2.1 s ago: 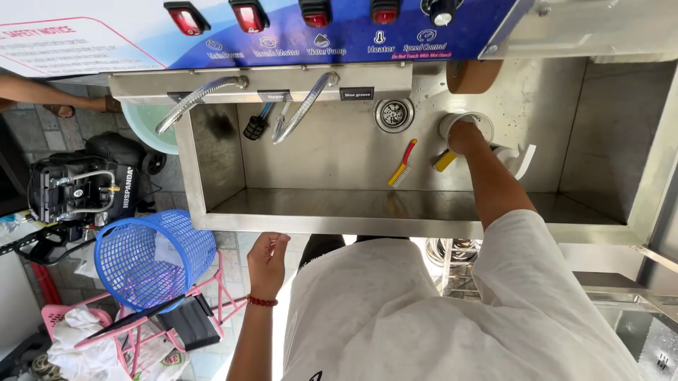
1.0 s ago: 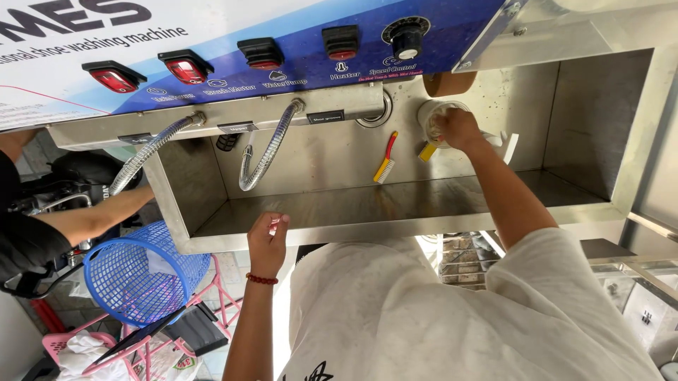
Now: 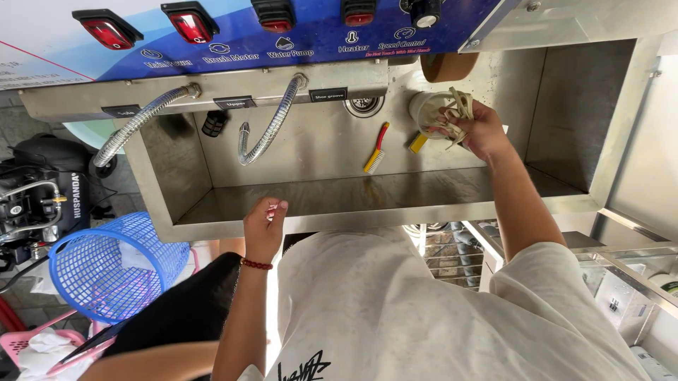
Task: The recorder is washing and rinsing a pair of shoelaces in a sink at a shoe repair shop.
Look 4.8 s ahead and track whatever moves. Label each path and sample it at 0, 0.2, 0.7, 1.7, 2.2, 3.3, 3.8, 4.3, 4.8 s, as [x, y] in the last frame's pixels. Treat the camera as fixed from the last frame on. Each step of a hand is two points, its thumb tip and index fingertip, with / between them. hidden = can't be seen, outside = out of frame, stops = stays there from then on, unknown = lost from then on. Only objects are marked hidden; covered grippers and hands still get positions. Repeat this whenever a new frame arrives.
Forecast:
cream flat shoelace: [454, 116] [454, 119] [458, 124] [449, 113] [445, 108] hidden [419, 141] [320, 174] [247, 172]
left hand: [286, 201]/[282, 205] [288, 201]/[284, 204] [289, 200]/[285, 202] [287, 205]/[284, 208] [336, 168]/[335, 168] [460, 109]/[464, 116] [423, 116]/[426, 124] [307, 150]/[309, 160] [240, 166]/[243, 177]
right hand: [451, 120]/[447, 103] [453, 116]/[449, 102] [452, 124]/[455, 108] [417, 115]/[424, 110] [434, 120]/[438, 109] [475, 105]/[454, 99] [438, 108]/[419, 106] [330, 147]/[327, 155] [273, 172]/[272, 164]

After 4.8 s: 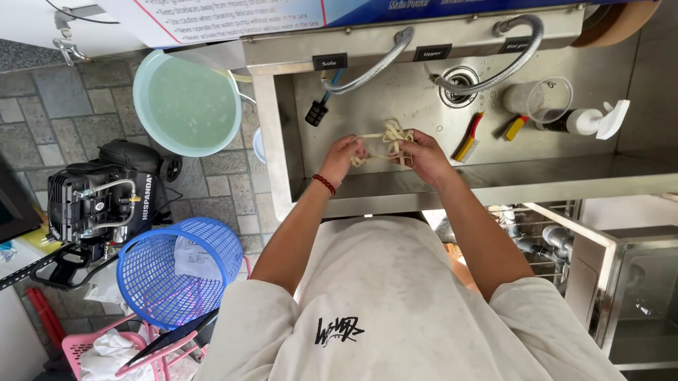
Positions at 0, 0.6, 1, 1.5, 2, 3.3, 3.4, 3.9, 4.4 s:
cream flat shoelace: [369, 146] [351, 153] [316, 150] [301, 143] [275, 147] [352, 142] [357, 154] [376, 137] [306, 135]
cream flat shoelace: [397, 138] [395, 155] [427, 153] stops
left hand: [360, 142]/[361, 153] [329, 154]/[329, 166] [319, 163]/[325, 172] [292, 139]/[296, 145] [193, 122]/[200, 130] [300, 177]/[298, 175] [323, 175]/[314, 159] [372, 145]/[374, 149] [164, 117]/[179, 128]
right hand: [400, 141]/[396, 136] [421, 146]/[417, 145] [387, 151]/[386, 115] [314, 159]/[300, 151] [352, 149]/[361, 161] [421, 134]/[418, 132] [418, 141]/[411, 140] [393, 144]/[391, 157] [388, 131]/[400, 150]

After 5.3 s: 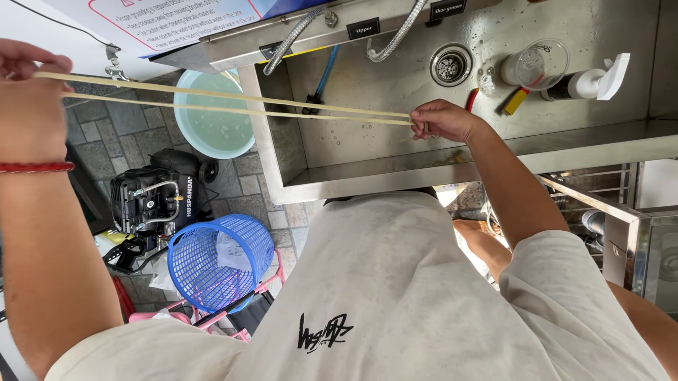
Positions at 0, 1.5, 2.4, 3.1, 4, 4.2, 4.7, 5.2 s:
cream flat shoelace: [238, 104] [224, 112] [386, 128] [395, 106] [309, 110] [296, 108] [273, 114] [282, 137]
left hand: [62, 72]/[52, 62] [49, 106]/[41, 105] [394, 142]/[404, 115] [362, 125]/[373, 131] [233, 59]/[250, 60] [199, 58]/[215, 61] [125, 81]/[140, 78] [218, 115]/[238, 121]
right hand: [411, 113]/[423, 128] [414, 99]/[428, 113] [390, 123]/[411, 134] [465, 75]/[464, 89] [367, 130]/[370, 138] [364, 131]/[372, 137] [382, 127]/[387, 146] [374, 140]/[361, 137]

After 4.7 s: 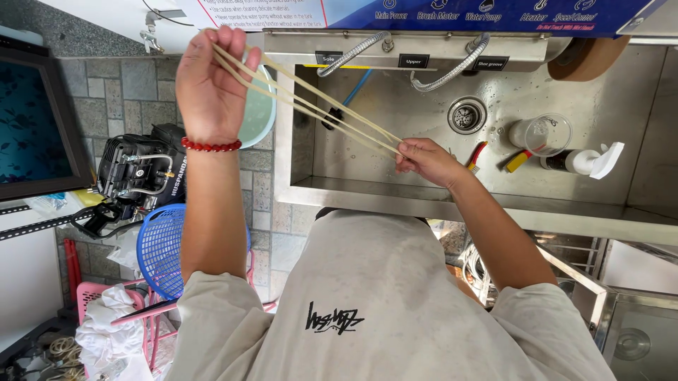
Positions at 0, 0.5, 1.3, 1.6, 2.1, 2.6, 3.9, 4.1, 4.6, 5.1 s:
cream flat shoelace: [312, 106] [314, 128] [347, 140] [344, 146] [405, 128] [408, 114] [397, 114] [408, 111] [394, 107] [401, 115]
left hand: [199, 40]/[214, 40] [279, 88]/[293, 98] [315, 103]/[325, 107] [276, 112]/[285, 114] [362, 85]/[370, 83] [365, 61]/[387, 55] [367, 70]/[389, 53] [371, 73]/[393, 58] [363, 69]/[395, 52] [359, 68]/[394, 58]
right hand: [400, 145]/[400, 163] [389, 156]/[376, 151] [376, 160]/[360, 170] [398, 161]/[398, 173] [445, 170]/[448, 185] [418, 156]/[411, 167] [395, 143]/[394, 158] [408, 126]/[400, 138] [390, 134]/[395, 149] [401, 164]/[407, 175]

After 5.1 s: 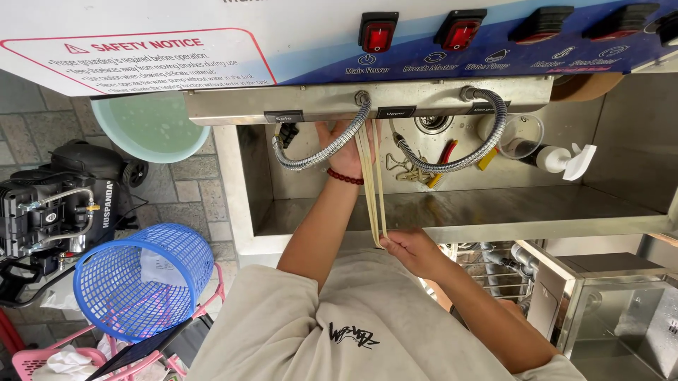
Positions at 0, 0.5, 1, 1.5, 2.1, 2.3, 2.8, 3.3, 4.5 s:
cream flat shoelace: [373, 180] [374, 171] [368, 154] [373, 154] [376, 140] [378, 138] [378, 131] [366, 129] [368, 136]
left hand: [312, 117]/[355, 107] [324, 111]/[360, 97] [331, 117]/[359, 105] [312, 147]/[336, 134] [341, 103]/[364, 88] [349, 89]/[370, 74] [361, 87]/[379, 80] [316, 105]/[334, 92] [318, 107]/[339, 91]
right hand: [381, 241]/[388, 248] [383, 228]/[395, 234] [372, 181]/[377, 195] [376, 173]/[371, 186] [383, 155]/[373, 168] [387, 159]/[376, 171] [386, 137]/[377, 151] [382, 139]/[379, 146] [376, 143]/[369, 150]

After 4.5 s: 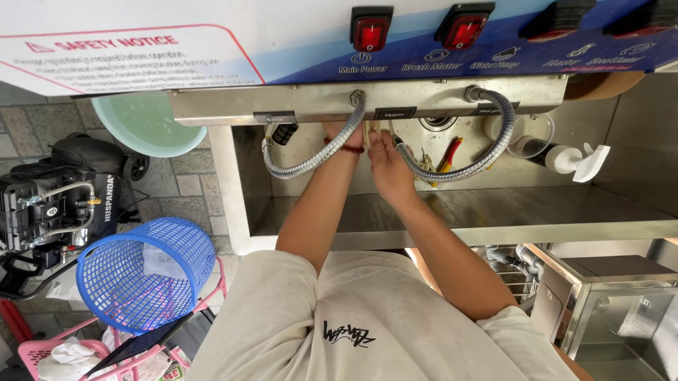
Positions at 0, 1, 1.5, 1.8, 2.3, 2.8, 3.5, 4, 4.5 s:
left hand: [320, 103]/[342, 88] [340, 98]/[360, 85] [321, 107]/[344, 92] [317, 103]/[340, 89] [329, 87]/[355, 77] [333, 96]/[353, 96] [338, 86]/[365, 78] [348, 86]/[367, 78] [304, 99]/[320, 84]
right hand: [376, 142]/[370, 149] [382, 115]/[384, 133] [377, 123]/[372, 122] [374, 122]/[372, 130] [385, 110]/[380, 115] [380, 110]/[371, 107] [387, 100]/[382, 90] [387, 96]/[379, 88] unknown

